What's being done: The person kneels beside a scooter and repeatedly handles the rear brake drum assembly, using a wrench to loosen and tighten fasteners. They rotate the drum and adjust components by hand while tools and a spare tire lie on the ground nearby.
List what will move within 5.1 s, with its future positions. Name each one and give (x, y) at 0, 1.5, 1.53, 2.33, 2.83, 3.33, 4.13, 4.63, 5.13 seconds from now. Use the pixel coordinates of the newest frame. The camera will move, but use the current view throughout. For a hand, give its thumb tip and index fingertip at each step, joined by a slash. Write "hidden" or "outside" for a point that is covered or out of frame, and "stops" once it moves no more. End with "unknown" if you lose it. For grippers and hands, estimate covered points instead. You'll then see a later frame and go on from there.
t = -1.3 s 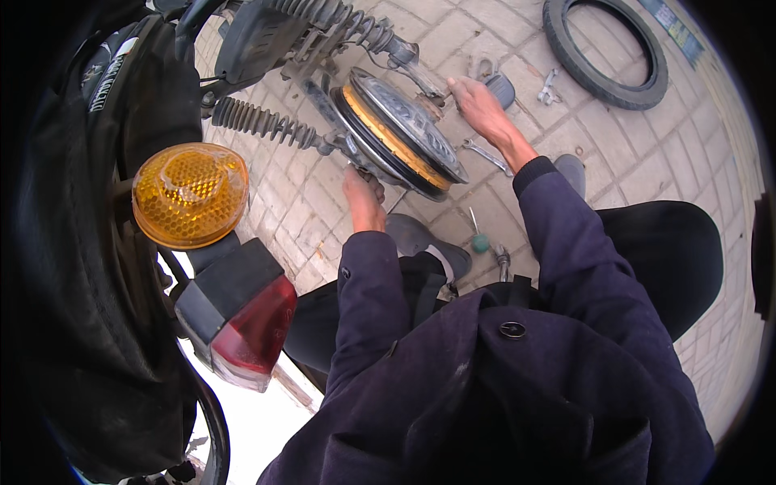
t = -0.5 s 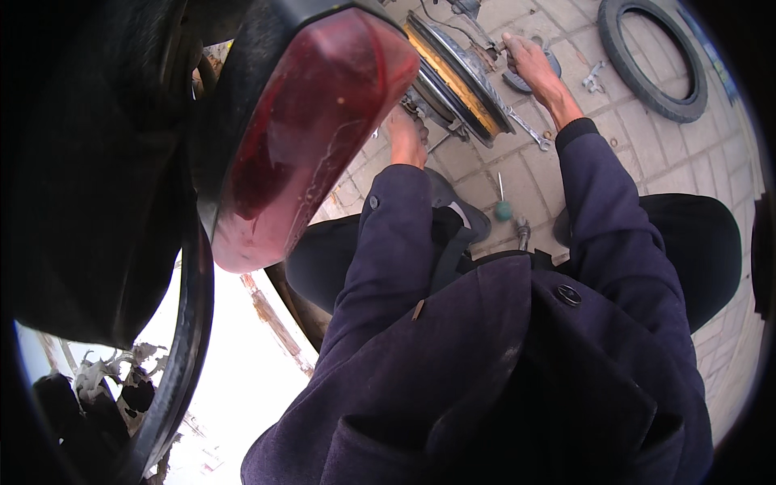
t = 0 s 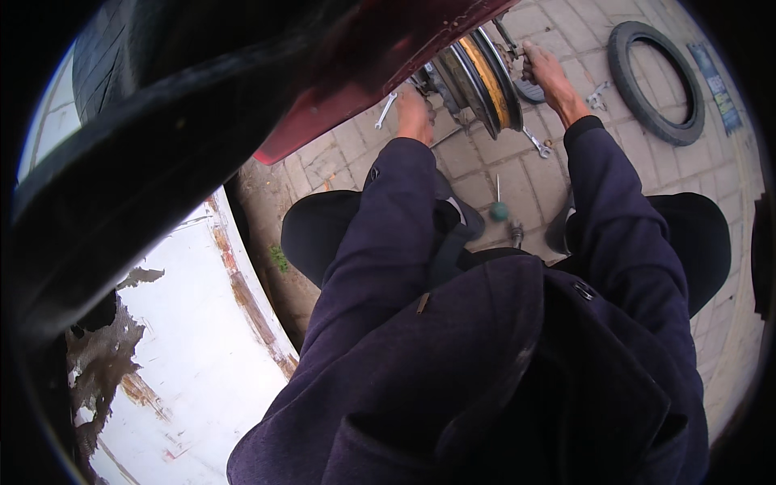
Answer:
left hand: (406, 82)/(418, 93) (403, 75)/(414, 86) (401, 74)/(414, 86) (412, 68)/(424, 70) (435, 63)/(439, 64) (435, 68)/(435, 61) (430, 63)/(432, 60) (405, 70)/(410, 67) (354, 79)/(361, 83)
right hand: (523, 41)/(523, 59) (515, 32)/(515, 52) (515, 32)/(514, 51) (537, 106)/(544, 115) (545, 148)/(555, 157) (543, 162)/(551, 167) (548, 161)/(556, 166) (710, 135)/(709, 144) (613, 184)/(620, 183)

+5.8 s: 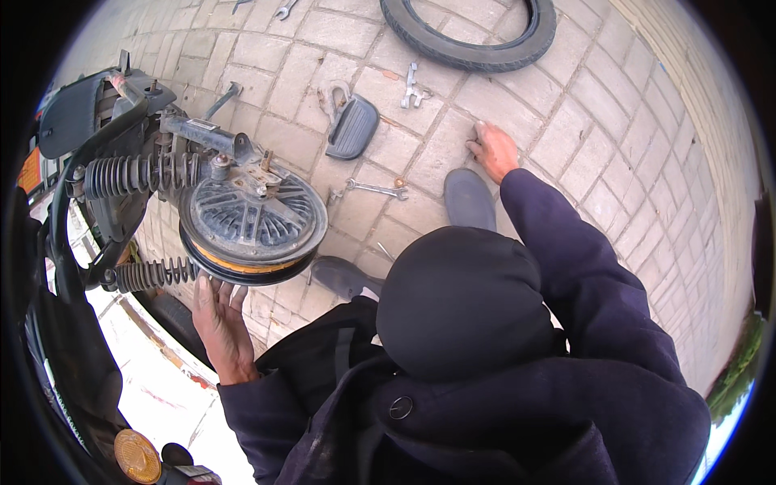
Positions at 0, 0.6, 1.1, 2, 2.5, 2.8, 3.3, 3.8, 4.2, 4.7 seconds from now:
rusty axle washer: (399, 183) (399, 183) (399, 183) (400, 179) (291, 139) (272, 148) (270, 150) (273, 149) (270, 150) (269, 155)
left hand: (198, 282)/(209, 262) (207, 273)/(213, 260) (209, 266)/(212, 261) stops
right hand: (467, 142)/(476, 134) (480, 167)/(480, 148) (445, 109)/(447, 96) (410, 181)/(405, 173) (299, 135)/(299, 133) (274, 144)/(276, 143) (274, 145)/(277, 144) (279, 159)/(280, 144) stops

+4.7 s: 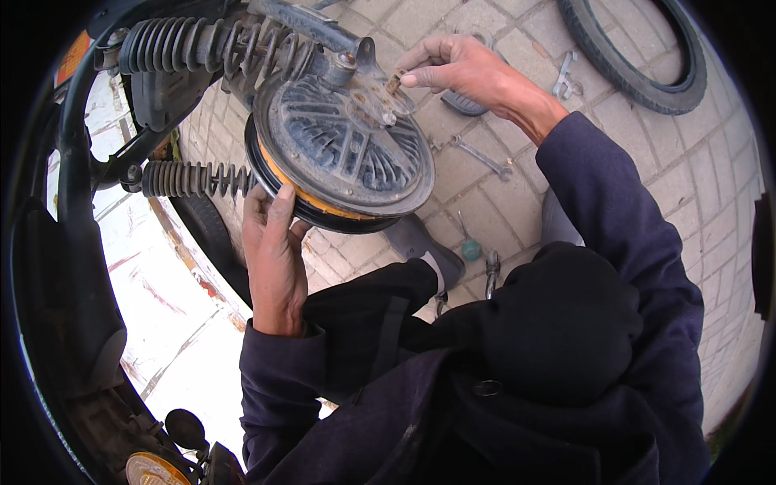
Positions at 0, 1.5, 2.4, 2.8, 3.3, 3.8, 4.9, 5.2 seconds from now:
metal hex nut: (593, 168) (593, 168) (622, 181) (624, 165) hidden hidden hidden hidden
small metal washer: (608, 150) (608, 150) (608, 150) (608, 150) (612, 143) (514, 31) (403, 79) (400, 80)
left hand: (280, 185)/(283, 175) (278, 187)/(282, 170) (226, 238)/(232, 202) (247, 245)/(254, 209) (276, 232)/(278, 193) (285, 235)/(282, 197) (294, 186)/(288, 171) (298, 185)/(290, 169)
right hand: (404, 86)/(401, 72) (594, 199)/(606, 182) (612, 164)/(616, 162) (616, 157)/(617, 157) (605, 152)/(611, 141) (513, 26)/(526, 31) (409, 80)/(415, 67) (403, 82)/(416, 74)

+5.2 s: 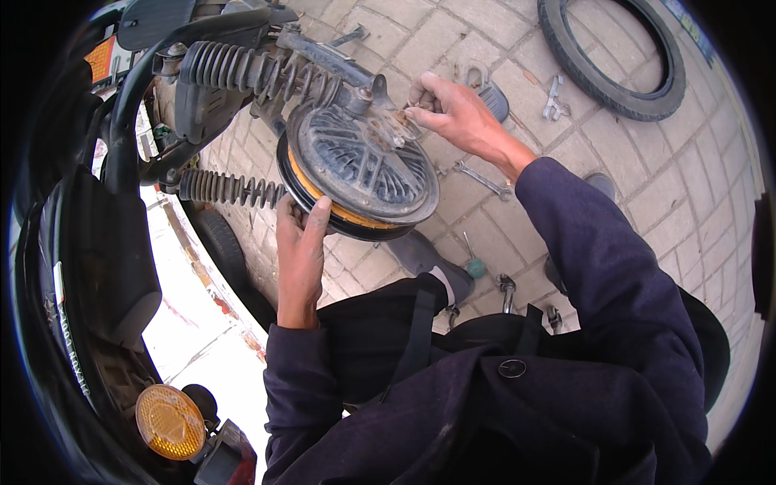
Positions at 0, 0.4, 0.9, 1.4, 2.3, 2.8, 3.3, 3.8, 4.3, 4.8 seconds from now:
right hand: (410, 112)/(421, 105) (405, 107)/(404, 106) (420, 90)/(431, 97) (408, 99)/(406, 96) (412, 105)/(409, 94) (413, 100)/(410, 93) (408, 102)/(409, 95) (416, 109)/(406, 96) stops

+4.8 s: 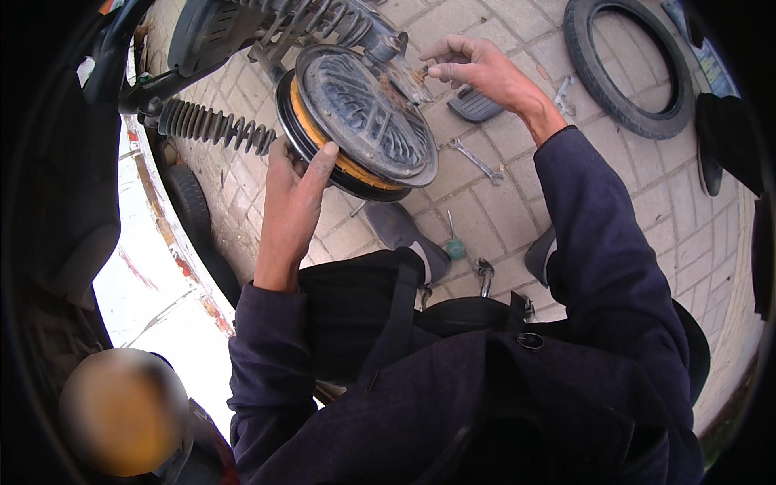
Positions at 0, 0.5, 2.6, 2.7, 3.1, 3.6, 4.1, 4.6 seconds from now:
right hand: (430, 72)/(425, 62) (426, 65)/(434, 70) (427, 64)/(435, 69) (426, 63)/(435, 67) (426, 60)/(439, 64) (423, 63)/(441, 71) (426, 58)/(441, 71) (424, 60)/(436, 65)

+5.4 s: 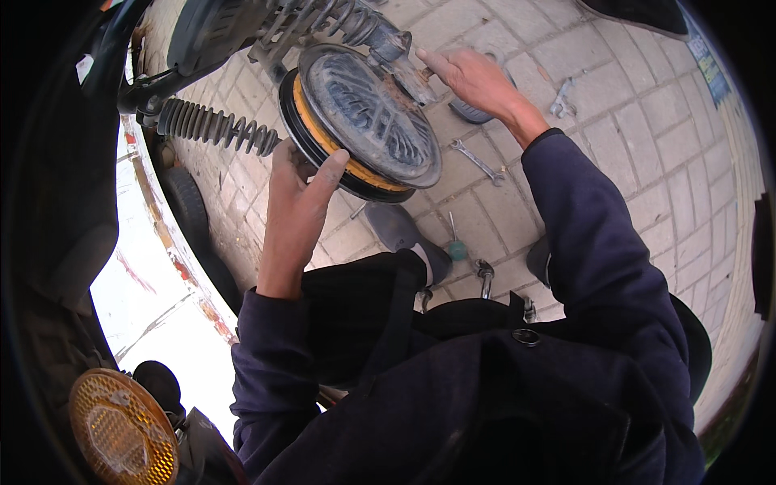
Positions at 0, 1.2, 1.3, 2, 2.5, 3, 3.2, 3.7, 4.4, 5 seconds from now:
left hand: (342, 149)/(322, 137) (339, 147)/(321, 134) (339, 148)/(320, 135) (340, 150)/(318, 136) (282, 161)/(293, 157) (321, 153)/(340, 145) (319, 148)/(338, 143) (318, 148)/(331, 140) (314, 145)/(324, 138) (323, 145)/(329, 146)
right hand: (419, 57)/(447, 75) (420, 65)/(442, 68) (426, 57)/(438, 69) (421, 70)/(440, 72) (425, 57)/(442, 70) (415, 62)/(433, 55) (421, 53)/(438, 71) (426, 55)/(435, 63) (423, 54)/(436, 73) (421, 56)/(430, 59)

